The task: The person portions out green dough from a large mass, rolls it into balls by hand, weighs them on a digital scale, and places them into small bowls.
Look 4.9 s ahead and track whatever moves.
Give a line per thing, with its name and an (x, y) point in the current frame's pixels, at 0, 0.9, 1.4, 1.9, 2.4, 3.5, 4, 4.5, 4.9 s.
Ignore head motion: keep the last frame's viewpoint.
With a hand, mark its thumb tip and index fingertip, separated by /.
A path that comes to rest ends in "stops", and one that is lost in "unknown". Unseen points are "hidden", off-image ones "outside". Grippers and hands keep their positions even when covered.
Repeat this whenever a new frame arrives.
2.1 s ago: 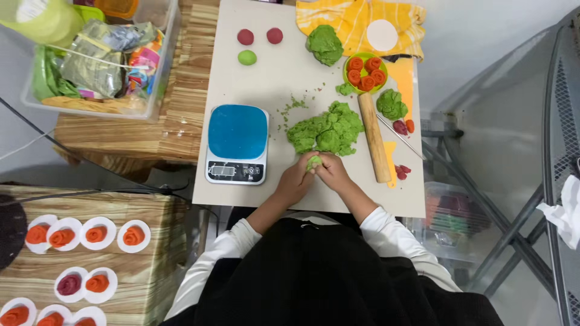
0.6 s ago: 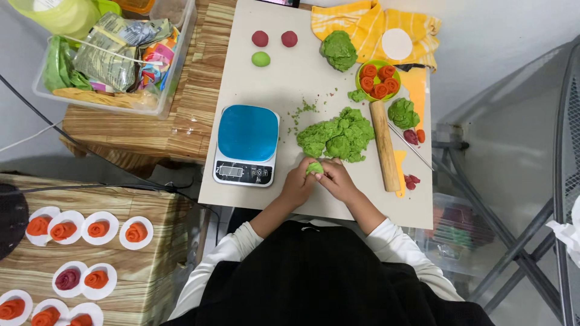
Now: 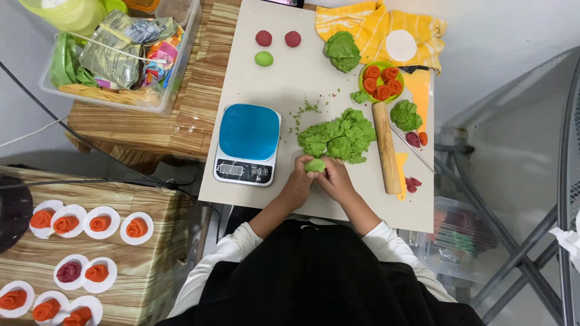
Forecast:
small green dough ball: (314, 166) (309, 168) (323, 168) (329, 171) (323, 170) (320, 165) (320, 172) (337, 166) (351, 161)
left hand: (311, 169)/(312, 158) (304, 160)/(309, 151) (314, 164)/(317, 166) (320, 171)/(323, 162) (317, 172)/(325, 156) (315, 168)/(316, 171) (313, 175)/(321, 170) (306, 175)/(322, 163) (310, 165)/(318, 158)
right hand: (311, 175)/(318, 171) (306, 188)/(320, 180) (310, 176)/(320, 170) (322, 172)/(323, 172) (320, 175)/(317, 166) (323, 174)/(319, 155) (321, 173)/(315, 161) (339, 147)/(336, 167) (359, 145)/(356, 151)

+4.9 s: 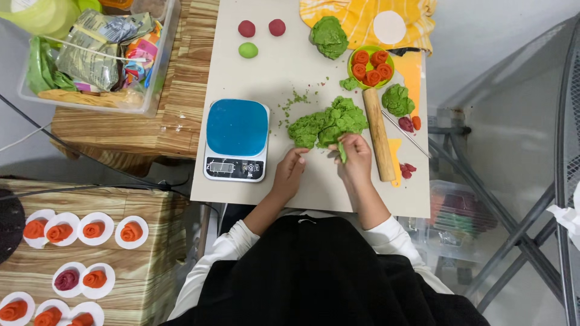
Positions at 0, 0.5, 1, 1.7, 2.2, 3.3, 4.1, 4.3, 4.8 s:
small green dough ball: (342, 152) (354, 150) (351, 163) (314, 169) (297, 161) (289, 158) hidden hidden hidden
left hand: (300, 159)/(308, 151) (302, 160)/(308, 152) (302, 160)/(309, 154) (312, 163)/(316, 155) (306, 160)/(306, 153) (297, 159)/(294, 148) (294, 172)/(300, 138) (290, 161)/(293, 140) (344, 185)/(350, 164)
right hand: (348, 135)/(346, 142) (371, 132)/(359, 129) (380, 136)/(362, 155) (318, 151)/(310, 137) (330, 149)/(305, 131) (299, 144)/(294, 135) (303, 162)/(300, 161) (324, 163)/(330, 174) (355, 169)/(355, 177)

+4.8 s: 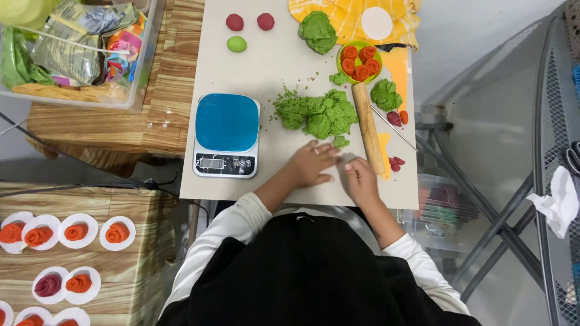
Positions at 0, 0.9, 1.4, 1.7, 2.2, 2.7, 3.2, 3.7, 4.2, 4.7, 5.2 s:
small green dough ball: hidden hidden hidden hidden (314, 179) (326, 143) (277, 145) (263, 162) (286, 162) (308, 164) (303, 179)
left hand: (336, 180)/(341, 159) (310, 145)/(310, 141) (308, 142)/(310, 137) (309, 140)/(313, 135) (292, 113)/(310, 106) (318, 139)/(307, 117) (280, 150)/(278, 135) (255, 161)/(267, 154) (276, 157)/(272, 147) (306, 171)/(306, 151) (321, 186)/(319, 165)
right hand: (347, 163)/(347, 172) (308, 176)/(316, 157) (303, 170)/(313, 148) (312, 168)/(319, 165) (296, 163)/(293, 182) (336, 111)/(327, 108) (293, 171)/(288, 153) (287, 169)/(278, 141) (293, 166)/(292, 164) (306, 161)/(303, 170) (309, 176)/(302, 179)

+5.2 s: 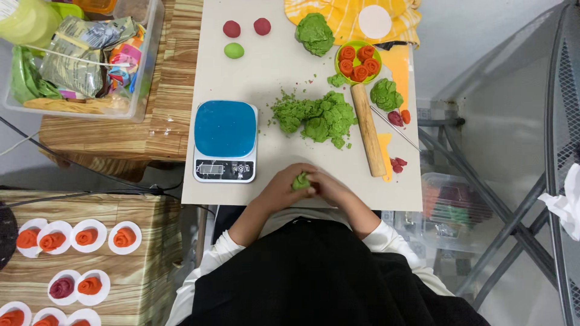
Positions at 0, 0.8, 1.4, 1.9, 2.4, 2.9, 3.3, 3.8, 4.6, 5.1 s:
small green dough ball: (301, 182) (268, 161) (281, 175) (292, 169) (297, 172) (291, 164) (291, 168) (286, 170) (284, 163) (288, 172)
left hand: (316, 190)/(315, 168) (282, 154)/(277, 150) (276, 156)/(285, 168) (294, 154)/(296, 159) (295, 158)/(306, 168) (280, 152)/(295, 158) (289, 156)/(297, 156) (286, 156)/(289, 153) (278, 149)/(293, 150) (289, 153)/(293, 166)
right hand: (308, 178)/(301, 182) (283, 193)/(289, 159) (295, 154)/(296, 135) (301, 178)/(303, 150) (297, 180)/(302, 151) (297, 173)/(307, 144) (301, 168)/(309, 144) (301, 163)/(305, 145) (307, 159)/(308, 145) (311, 158)/(311, 146)

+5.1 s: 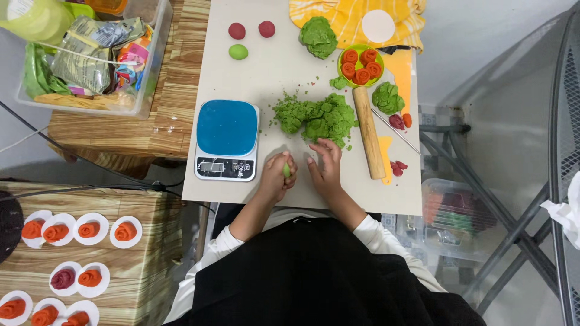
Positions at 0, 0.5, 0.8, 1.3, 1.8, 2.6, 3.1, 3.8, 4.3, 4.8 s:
small green dough ball: (286, 170) (293, 159) (294, 151) (268, 44) stops
rough green dough piece: hidden hidden hidden hidden hidden hidden hidden hidden (307, 139) (297, 154)
left hand: (288, 151)/(292, 164) (293, 145)/(300, 142) (277, 145)/(289, 136) (290, 162)/(293, 161) (288, 158)/(289, 168) (290, 161)/(291, 168) (293, 160)/(293, 166) (291, 163)/(291, 168) (300, 157)/(289, 135) (300, 155)/(298, 151)
right hand: (310, 157)/(311, 145) (296, 166)/(300, 149) (290, 159)/(289, 143) (266, 54)/(267, 34) (263, 60)/(265, 31) (314, 127)/(312, 111) (314, 143)/(317, 120) (314, 125)/(314, 120) (312, 141)/(314, 132) (305, 146)/(304, 151)

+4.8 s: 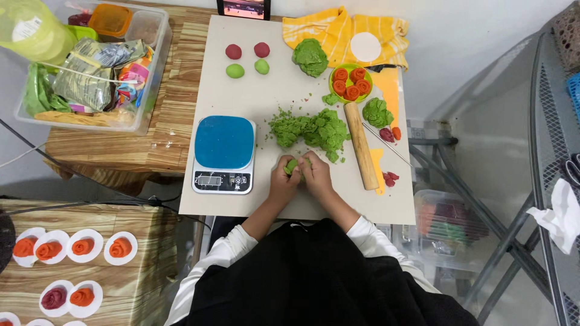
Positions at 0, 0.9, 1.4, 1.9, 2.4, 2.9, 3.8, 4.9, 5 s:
rough green dough piece: (294, 167) (297, 158) (300, 161) (302, 161) (306, 166) (299, 162) (320, 157) (284, 154) (282, 156)
left hand: (296, 168)/(295, 163) (296, 165)/(286, 149) (300, 159)/(304, 155) (307, 165)/(302, 157) (311, 164)/(311, 156) (297, 164)/(299, 154) (314, 168)/(310, 147) (298, 151)/(290, 148) (295, 155)/(293, 147)
right hand: (301, 158)/(300, 163) (305, 161)/(302, 149) (305, 167)/(308, 151) (303, 167)/(308, 154) (308, 166)/(309, 158) (323, 152)/(325, 142) (333, 148)/(319, 142) (301, 155)/(304, 129) (298, 157)/(307, 129)

